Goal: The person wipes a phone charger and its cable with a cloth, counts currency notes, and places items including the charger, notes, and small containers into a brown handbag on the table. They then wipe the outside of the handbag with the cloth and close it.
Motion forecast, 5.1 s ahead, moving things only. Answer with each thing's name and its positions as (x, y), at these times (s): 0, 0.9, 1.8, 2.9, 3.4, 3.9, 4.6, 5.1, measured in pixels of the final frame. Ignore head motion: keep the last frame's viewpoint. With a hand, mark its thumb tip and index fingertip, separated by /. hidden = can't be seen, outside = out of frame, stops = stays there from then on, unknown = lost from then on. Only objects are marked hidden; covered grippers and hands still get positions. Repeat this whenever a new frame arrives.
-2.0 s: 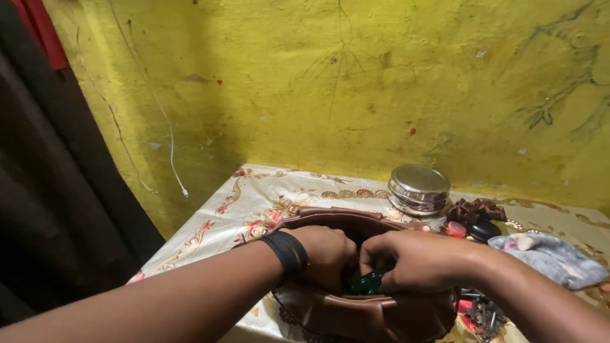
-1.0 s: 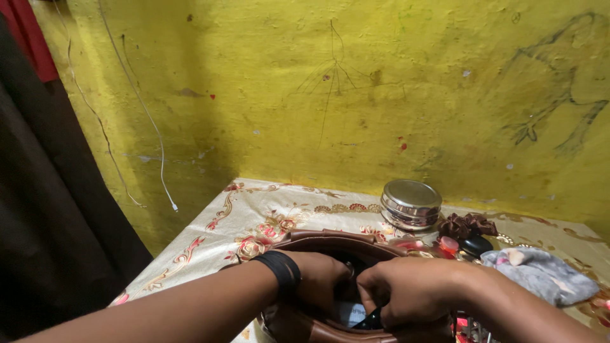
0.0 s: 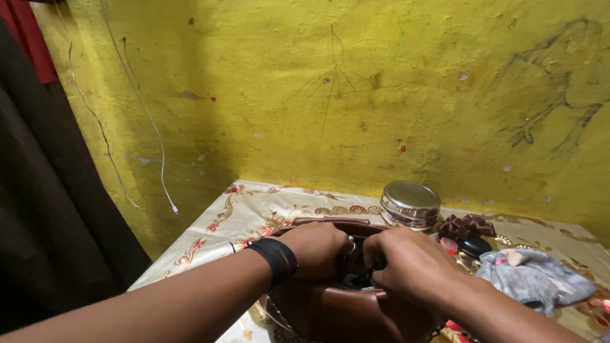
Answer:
brown handbag: (351, 297) (349, 300) (353, 294) (341, 258) (369, 187) (378, 70) (356, 114) (361, 161)
left hand: (335, 270)/(342, 263) (340, 288)/(332, 273) (321, 277)/(304, 265) (296, 261)/(303, 238) (298, 128)/(300, 102) (303, 16)/(317, 37) (295, 59)/(313, 85) (319, 110)/(329, 122)
right hand: (384, 275)/(373, 263) (373, 274)/(364, 269) (326, 274)/(322, 271) (410, 246)/(396, 225) (422, 150)/(421, 141) (457, 21)/(447, 11) (411, 80)/(399, 101) (404, 129)/(399, 148)

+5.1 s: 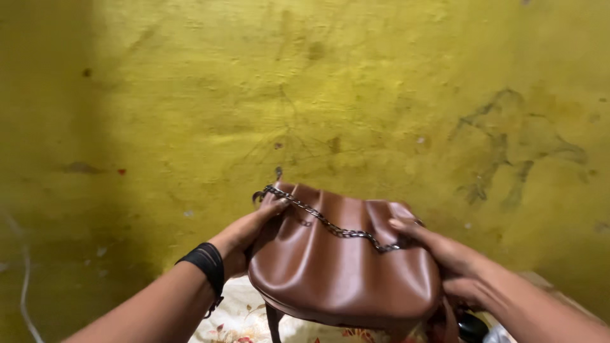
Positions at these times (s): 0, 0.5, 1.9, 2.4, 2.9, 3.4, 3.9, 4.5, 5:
brown handbag: (343, 259) (335, 258) (383, 271) (363, 185) (334, 178) (362, 238) (318, 184) (328, 190) (376, 209)
grey patterned cloth: hidden hidden (504, 242) (355, 220) (380, 194) (349, 179) (336, 225) (340, 231) (371, 186)
left hand: (281, 202)/(292, 211) (263, 170)/(272, 199) (341, 201)/(346, 212) (297, 128)/(324, 146) (273, 111)/(306, 127) (312, 146)/(338, 149) (265, 97)/(304, 118) (263, 117)/(303, 137) (301, 106)/(338, 116)
right hand: (391, 222)/(377, 233) (392, 249)/(394, 175) (515, 206)/(514, 219) (338, 224)/(318, 181) (374, 159)/(371, 148) (325, 130)/(331, 117) (334, 187)/(322, 170) (347, 219)/(336, 204) (348, 144)/(350, 126)

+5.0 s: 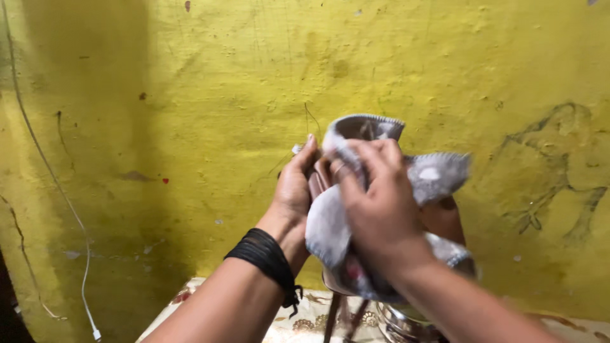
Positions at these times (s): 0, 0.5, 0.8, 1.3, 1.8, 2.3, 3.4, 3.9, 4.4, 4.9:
brown handbag: (381, 229) (376, 180) (406, 193) (389, 209) (331, 227) (346, 204) (376, 280) (325, 310) (359, 322) (348, 302)
grey patterned cloth: (381, 205) (465, 249) (515, 275) (490, 240) (372, 235) (458, 233) (429, 262) (349, 295) (416, 297) (453, 295)
left hand: (312, 123)/(348, 133) (294, 97)/(328, 108) (283, 118)/(320, 128) (323, 146)/(329, 161) (316, 128)/(335, 144) (269, 126)/(305, 137) (353, 152)/(369, 215) (340, 239)/(344, 264) (363, 273)/(367, 300) (342, 273)/(335, 274)
right hand: (361, 161)/(367, 143) (458, 189)/(455, 173) (448, 179)/(443, 171) (433, 160)/(426, 154) (348, 176)/(341, 152) (454, 171)/(443, 178) (397, 195)/(386, 208) (327, 262)/(331, 256) (417, 249)/(406, 261) (493, 230)/(473, 231)

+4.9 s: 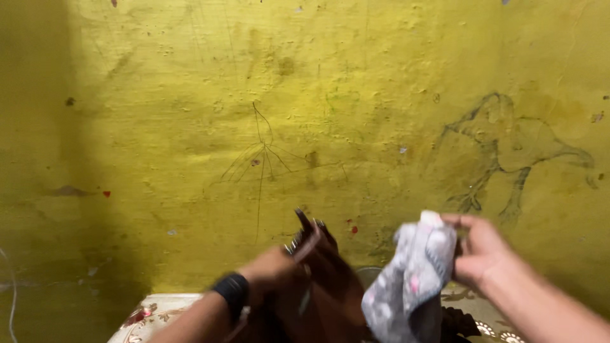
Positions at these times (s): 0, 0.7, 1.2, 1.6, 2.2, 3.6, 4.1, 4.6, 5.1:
brown handbag: (315, 300) (295, 253) (289, 265) (309, 253) (303, 254) (320, 246) (296, 194) (306, 191) (299, 196)
grey patterned cloth: (412, 281) (355, 230) (331, 221) (394, 234) (359, 223) (350, 181) (328, 252) (313, 266) (328, 261)
left hand: (307, 273)/(301, 274) (289, 168)/(296, 183) (309, 148)/(314, 180) (286, 150)/(294, 184) (286, 142)/(302, 172) (281, 129)/(278, 157) (246, 108)/(258, 133) (250, 116)/(263, 139) (264, 119)/(279, 147)
right hand: (443, 216)/(426, 219) (364, 213)/(365, 207) (332, 189)/(343, 172) (404, 182)/(397, 184) (356, 210)/(365, 216) (350, 191)/(357, 171) (341, 256)/(341, 221) (326, 258)/(319, 231) (335, 190)/(314, 175)

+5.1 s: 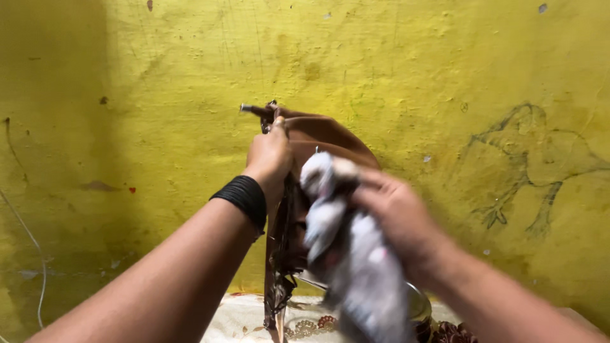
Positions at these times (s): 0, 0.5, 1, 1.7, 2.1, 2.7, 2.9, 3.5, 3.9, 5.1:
brown handbag: (313, 195) (355, 244) (334, 262) (346, 264) (345, 261) (318, 263) (316, 292) (309, 328) (285, 308) (273, 314)
grey patterned cloth: (355, 252) (411, 238) (400, 246) (408, 238) (450, 239) (440, 299) (517, 310) outside stops
left hand: (281, 119)/(294, 147) (342, 135)/(333, 175) (339, 134)/(330, 173) (333, 143)/(334, 181) (342, 153)/(333, 191) (348, 204)/(334, 199) (345, 239)/(336, 224) (328, 286)/(319, 267) (254, 269)/(248, 268) (269, 270)/(274, 268)
right hand: (352, 189)/(331, 174) (387, 169)/(384, 150) (368, 166)/(379, 159) (372, 158)/(375, 145) (433, 154)/(416, 160) (423, 255)/(423, 266) (498, 250)/(513, 247) (343, 280)/(348, 249) (336, 254)/(340, 238) (289, 320)/(289, 298)

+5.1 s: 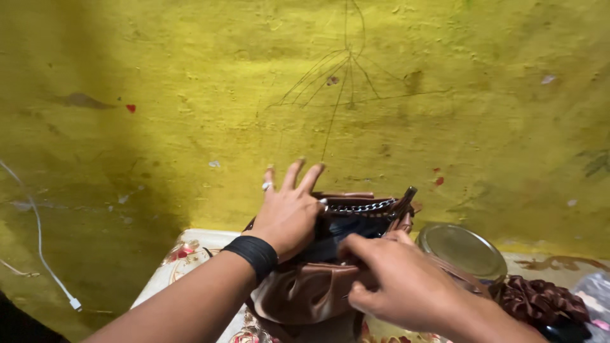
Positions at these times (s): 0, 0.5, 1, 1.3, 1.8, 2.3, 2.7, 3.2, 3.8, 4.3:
brown handbag: (319, 272) (320, 269) (326, 267) (335, 256) stops
small round white container: hidden hidden hidden hidden outside outside outside outside (509, 88) (463, 41)
left hand: (311, 220)/(316, 217) (305, 224)/(315, 202) (355, 208)/(352, 179) (402, 185)/(396, 151) (510, 318)/(483, 303) outside (513, 322)/outside (609, 135)/(609, 166) (457, 17)/(472, 93) outside/(445, 72)
right hand: (352, 290)/(346, 260) (353, 291)/(347, 280) (380, 265)/(365, 214) (436, 256)/(418, 219) outside outside outside/(562, 339) outside (547, 148)/outside (524, 26)/outside

